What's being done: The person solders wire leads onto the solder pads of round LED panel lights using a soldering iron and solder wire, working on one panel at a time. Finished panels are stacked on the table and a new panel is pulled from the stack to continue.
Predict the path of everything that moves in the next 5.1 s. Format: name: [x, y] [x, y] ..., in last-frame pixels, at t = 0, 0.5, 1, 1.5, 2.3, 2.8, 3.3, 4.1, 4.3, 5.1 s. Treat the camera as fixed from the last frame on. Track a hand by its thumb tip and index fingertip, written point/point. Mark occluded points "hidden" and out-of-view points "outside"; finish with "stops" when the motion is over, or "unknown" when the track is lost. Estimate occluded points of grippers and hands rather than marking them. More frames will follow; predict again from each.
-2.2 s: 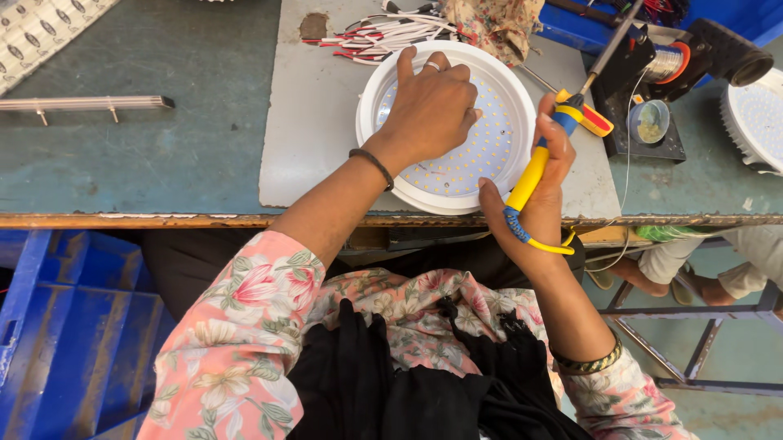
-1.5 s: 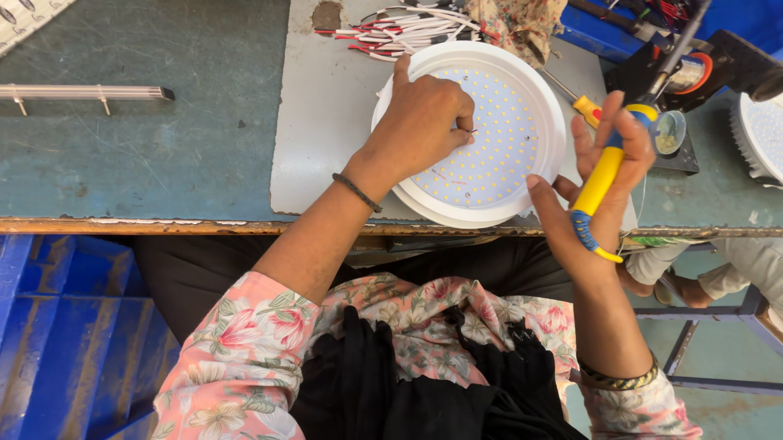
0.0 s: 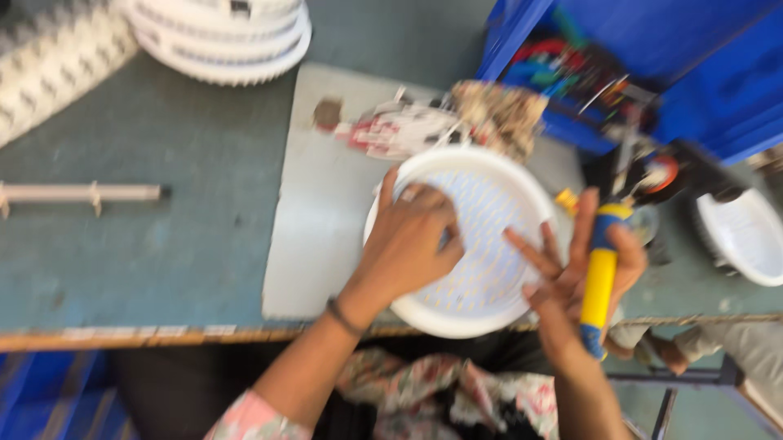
yellow and blue soldering iron: [609, 220] [594, 217] [534, 213] [525, 215] [532, 216] [531, 214] [572, 212] [612, 244] [629, 265] [592, 269]
round white LED panel light: [462, 241] [454, 236] [450, 232] [451, 228] [451, 227] [449, 227] [457, 227] [478, 227] [476, 229] [471, 229]
right hand: [526, 287]/[616, 229] [514, 292]/[575, 233] [491, 293]/[506, 231] [483, 293]/[493, 235] [488, 287]/[499, 235] [489, 288]/[500, 233] [504, 275]/[548, 234] [595, 284]/[621, 259] [656, 310]/[666, 272] [614, 268]/[605, 263]

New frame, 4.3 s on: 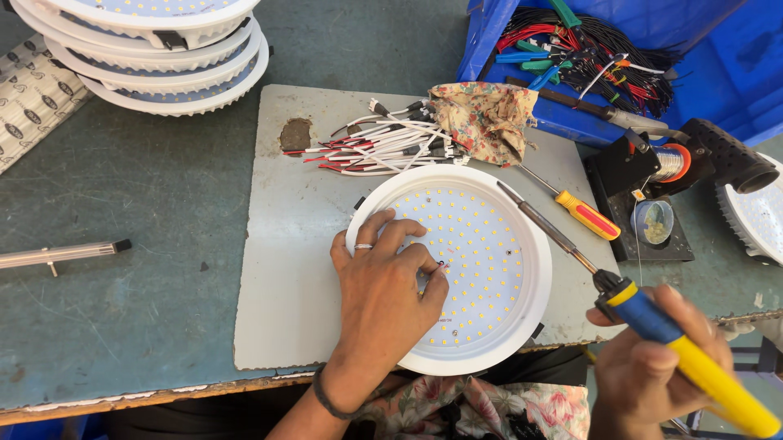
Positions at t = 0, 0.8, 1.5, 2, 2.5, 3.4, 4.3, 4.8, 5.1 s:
yellow and blue soldering iron: [629, 302] [588, 301] [602, 303] [594, 305] [599, 273] [722, 322] [602, 277] [608, 311] [610, 321]
round white LED panel light: [448, 269] [443, 270] [445, 270] [446, 270] [457, 269] [451, 260] [461, 302] [476, 313] [493, 312]
left hand: [436, 276]/[428, 277] [434, 280]/[424, 277] [435, 280]/[426, 279] [436, 276]/[426, 273] [394, 333]/[386, 292] [425, 340]/[409, 332] [448, 226]/[473, 205] [469, 315]/[479, 308] [483, 310]/[472, 309]
right hand: [661, 362]/[674, 307] [613, 301]/[602, 293] [632, 310]/[622, 298] [621, 310]/[611, 299] [617, 326]/[630, 275] [616, 331]/[712, 338] [540, 327]/[598, 304] [546, 348]/[596, 339] [550, 348]/[604, 349]

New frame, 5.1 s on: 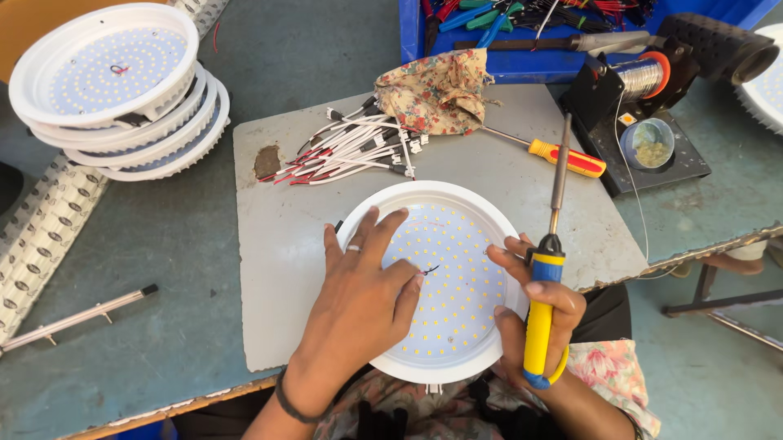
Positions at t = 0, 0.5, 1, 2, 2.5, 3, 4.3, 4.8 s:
yellow and blue soldering iron: [547, 265] [555, 287] [550, 287] [646, 300] [633, 267] [579, 276] [568, 268] [561, 270]
left hand: [416, 281]/[411, 282] [441, 275]/[444, 269] [432, 281]/[430, 278] [421, 276]/[416, 277] [412, 279]/[405, 282] stops
right hand: [501, 303]/[534, 294] [503, 310]/[536, 311] [500, 310]/[532, 307] [603, 339]/[648, 315] [673, 320]/[657, 272] [606, 269]/[597, 267] [593, 258]/[583, 259] [586, 258]/[575, 260]

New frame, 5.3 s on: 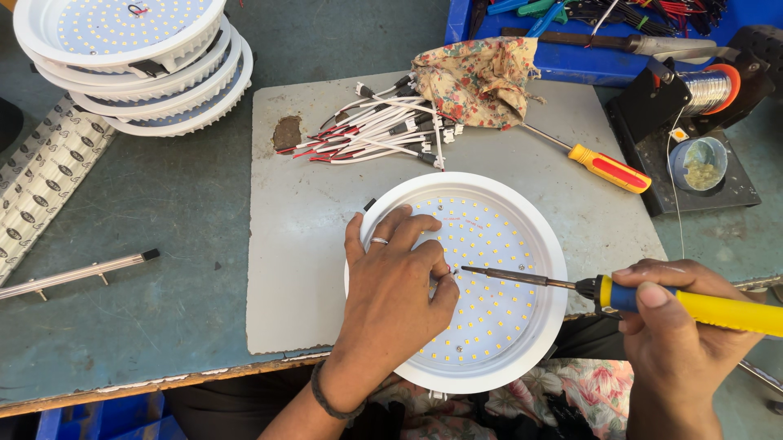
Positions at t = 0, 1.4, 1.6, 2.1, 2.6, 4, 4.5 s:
yellow and blue soldering iron: [617, 295] [613, 265] [643, 254] [631, 252] [607, 238] [581, 228] [582, 228]
round white LED panel light: [456, 282] [461, 287] [457, 291] outside outside [87, 1] outside
left hand: [444, 280]/[434, 284] [422, 258]/[407, 214] [378, 228]/[363, 205] outside outside [35, 20]/outside [447, 284]/[450, 264]
right hand: [649, 287]/[634, 287] [592, 317]/[623, 276] [608, 323]/[650, 271] [581, 316]/[633, 261] [534, 293]/[602, 248] [515, 284]/[570, 237] [516, 285]/[571, 236]

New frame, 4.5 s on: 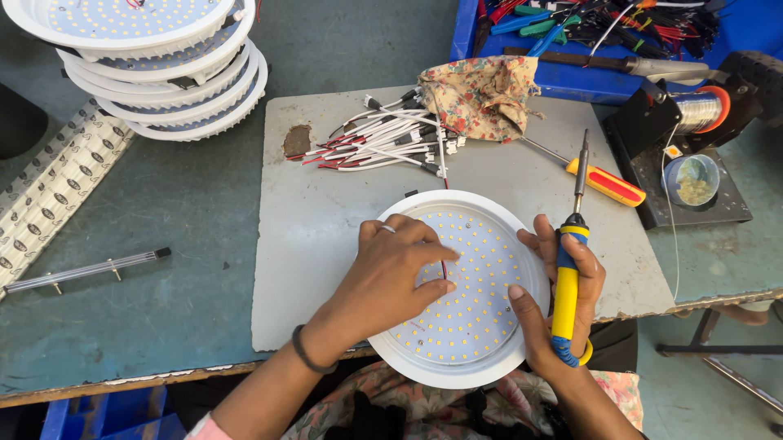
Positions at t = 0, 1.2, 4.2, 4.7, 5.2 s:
yellow and blue soldering iron: [574, 236] [581, 237] hidden [649, 272] [639, 280]
round white LED panel light: [453, 287] [461, 286] [443, 282] [440, 275] [439, 275]
left hand: [446, 286]/[449, 267] [442, 281]/[444, 266] [424, 301]/[425, 297] [428, 278]/[421, 280] [429, 279]/[420, 280]
right hand: [512, 290]/[564, 243] [517, 285]/[570, 244] [505, 259]/[532, 211] [658, 323]/[686, 279] [655, 327]/[665, 282]

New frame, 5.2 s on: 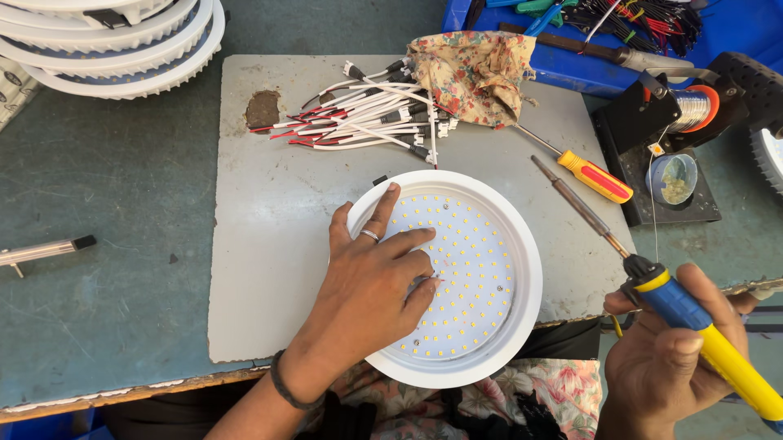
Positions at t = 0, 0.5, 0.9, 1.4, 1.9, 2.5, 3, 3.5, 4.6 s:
yellow and blue soldering iron: [661, 290] [621, 313] [588, 311] [588, 308] [585, 308] [599, 311] [599, 309] [591, 260] [535, 243]
round white LED panel light: [442, 277] [439, 279] [438, 279] [438, 280] [439, 280] [439, 279] [439, 280] [441, 281] [433, 295]
left hand: [431, 283]/[419, 283] [423, 279]/[413, 280] [420, 280]/[412, 282] [420, 285]/[412, 289] [421, 283]/[412, 291] [420, 282]/[411, 290] [420, 282]/[413, 290] [346, 360]/[302, 300] [449, 255]/[449, 241]
right hand: [684, 343]/[684, 291] [659, 329]/[637, 311] [615, 313]/[597, 302] [617, 308]/[601, 299] [612, 307]/[595, 298] [626, 311]/[606, 301] [631, 314]/[610, 302] [613, 303]/[607, 256] [507, 300]/[525, 258]

